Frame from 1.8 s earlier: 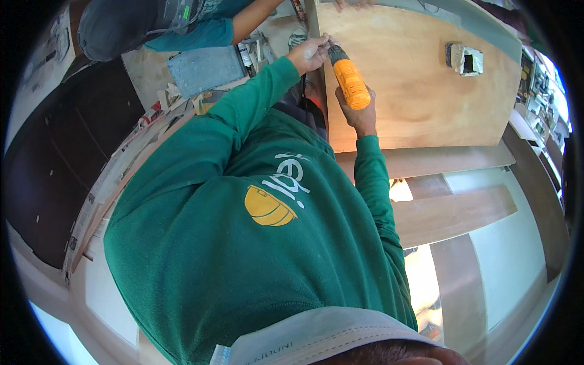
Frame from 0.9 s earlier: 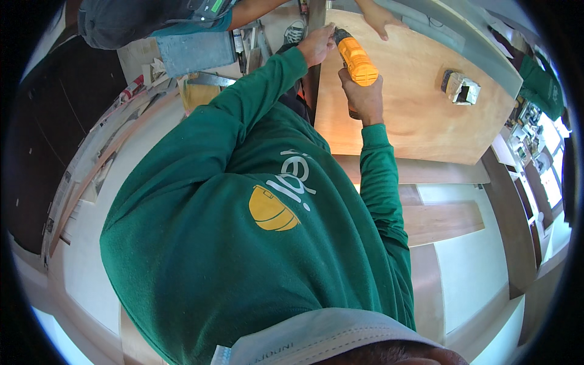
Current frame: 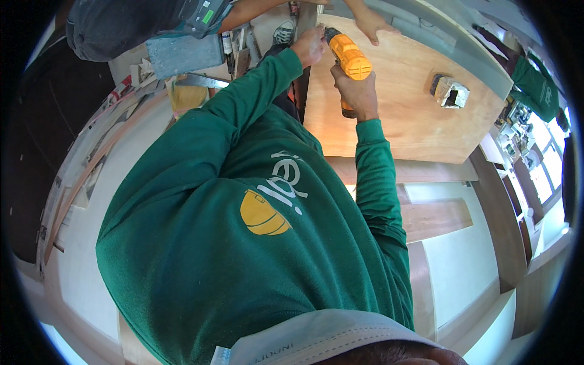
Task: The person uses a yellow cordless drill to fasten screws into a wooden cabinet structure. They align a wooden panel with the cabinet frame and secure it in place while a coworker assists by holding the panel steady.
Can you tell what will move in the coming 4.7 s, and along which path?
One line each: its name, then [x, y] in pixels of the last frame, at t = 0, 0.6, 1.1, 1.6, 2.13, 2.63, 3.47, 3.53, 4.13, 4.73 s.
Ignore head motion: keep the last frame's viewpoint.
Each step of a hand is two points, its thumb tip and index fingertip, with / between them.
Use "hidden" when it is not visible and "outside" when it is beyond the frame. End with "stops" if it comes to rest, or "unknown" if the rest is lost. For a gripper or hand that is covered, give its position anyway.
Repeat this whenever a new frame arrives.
yellow cordless drill: [349, 56] [345, 45] [352, 45] [345, 44] [352, 38] [354, 38] [357, 30] [358, 31] [352, 30] [352, 31]
left hand: [321, 25]/[328, 28] [322, 19]/[326, 19] [321, 20]/[328, 22] [324, 23]/[326, 26] [325, 36]/[310, 22] [330, 40]/[311, 24] [333, 26]/[329, 22] [331, 26]/[328, 21] [330, 25]/[327, 19] [342, 38]/[314, 20]
right hand: [335, 68]/[340, 68] [333, 58]/[338, 56] [337, 58]/[338, 57] [333, 58]/[336, 60] [339, 51]/[346, 50] [341, 53]/[346, 52] [345, 51]/[348, 48] stops

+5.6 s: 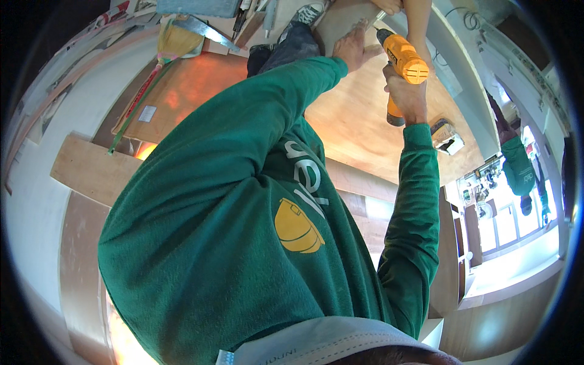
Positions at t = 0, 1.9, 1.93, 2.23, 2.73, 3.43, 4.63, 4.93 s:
yellow cordless drill: [404, 58] [424, 71] [424, 69] [415, 64] [414, 55] [414, 46] [417, 49] [418, 51]
dark screw: [375, 27] [375, 27] [375, 27] [375, 27] [375, 27] hidden hidden [382, 14]
left hand: [381, 52]/[362, 20] [403, 31]/[409, 45] [403, 29]/[409, 43] [397, 26]/[402, 39] [395, 22]/[403, 36] [389, 16]/[401, 28] [383, 17]/[395, 27] [375, 19]/[379, 11]
right hand: [388, 68]/[390, 65] [402, 69]/[403, 69] [402, 68]/[402, 68] [394, 65]/[394, 64] [394, 59]/[394, 59] stops

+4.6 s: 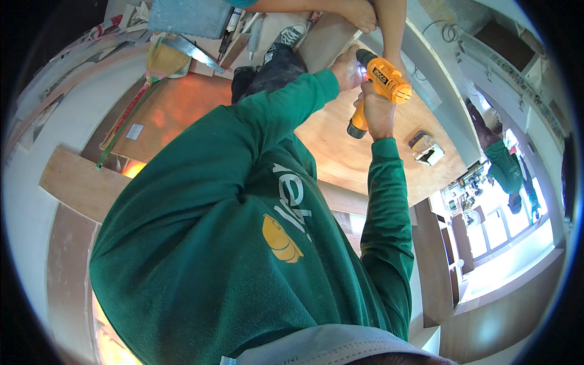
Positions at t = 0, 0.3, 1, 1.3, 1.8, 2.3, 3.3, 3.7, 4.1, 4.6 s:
yellow cordless drill: [386, 79] [387, 82] [387, 77] [377, 65] [348, 155] [300, 176] [332, 169] [343, 165] [344, 158] [343, 157]
dark screw: hidden [351, 47] [353, 44] hidden hidden hidden [378, 147] stops
dark screw: hidden hidden hidden hidden hidden hidden hidden [332, 81] [337, 94] [336, 96]
left hand: [357, 46]/[369, 55] [348, 49]/[353, 41] [350, 46]/[352, 39] [343, 36]/[345, 32] [363, 88]/[366, 89] [417, 133]/[420, 131] [323, 64]/[325, 59] [334, 81]/[338, 85] [337, 92]/[345, 95] [336, 92]/[345, 97]
right hand: [364, 86]/[364, 84] [364, 88]/[364, 87] [363, 84]/[365, 84] [363, 72]/[364, 71] [336, 146]/[337, 143] [295, 165]/[293, 161] [314, 161]/[313, 156] [324, 163]/[327, 157] [324, 158]/[327, 153] [324, 157]/[327, 152]

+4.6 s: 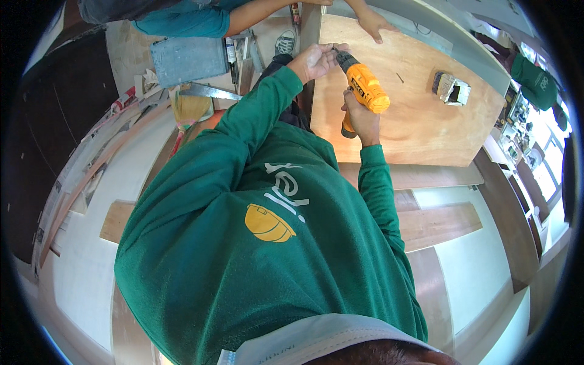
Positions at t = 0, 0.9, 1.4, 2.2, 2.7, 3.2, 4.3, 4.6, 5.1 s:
yellow cordless drill: [365, 86] [366, 83] [365, 82] [356, 57] [356, 52] [357, 51] [355, 44] stops
dark screw: [332, 47] [333, 43] [335, 38] [328, 31] [330, 30] [330, 31] [328, 28] [326, 27] [323, 22]
left hand: [329, 43]/[340, 45] [326, 36]/[340, 36] [329, 34]/[344, 35] [326, 29]/[334, 30] [326, 29]/[334, 29] [326, 30]/[335, 29] [322, 27]/[331, 26] [321, 28]/[331, 30] [317, 27]/[339, 34]
right hand: [346, 93]/[348, 90] [347, 93]/[351, 89] [347, 89]/[351, 88] [346, 67]/[349, 70] [346, 61]/[350, 63] [347, 62]/[351, 64] [345, 58]/[350, 56] stops

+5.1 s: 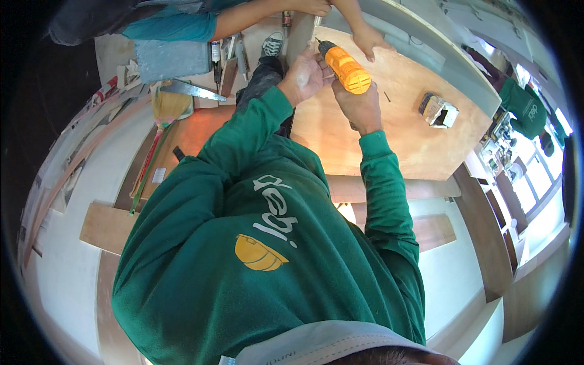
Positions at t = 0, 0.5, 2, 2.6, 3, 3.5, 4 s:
yellow cordless drill: [346, 68] [343, 70] [339, 71] [338, 66] [335, 64] [333, 62] [363, 133]
left hand: [310, 43]/[332, 52] [374, 99]/[331, 51] [366, 94]/[336, 48] [364, 88]/[336, 47] [361, 84]/[331, 44] [357, 80]/[325, 42] [318, 53]/[297, 30]
right hand: [334, 82]/[342, 81] [333, 85]/[343, 80] [331, 85]/[341, 79] [331, 80]/[341, 74] [329, 78]/[339, 71] [333, 73]/[342, 66] [348, 139]/[360, 137]

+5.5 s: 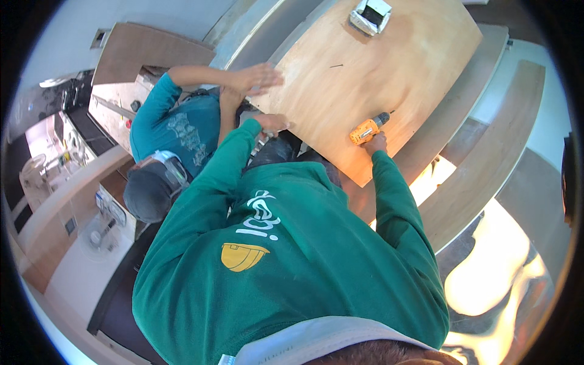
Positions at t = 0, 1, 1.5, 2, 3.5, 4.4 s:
yellow cordless drill: [367, 130] [358, 131] [358, 129] [379, 163] [335, 154] [333, 156]
left hand: [290, 126]/[288, 125] [361, 37]/[356, 33] [324, 71]/[322, 66] [313, 148]/[312, 149] [302, 125]/[305, 124] [306, 126]/[309, 125]
right hand: [359, 145]/[377, 134] [356, 143]/[372, 134] [361, 136]/[370, 128] [368, 172]/[373, 166] [327, 169]/[329, 161] [330, 170]/[334, 161]

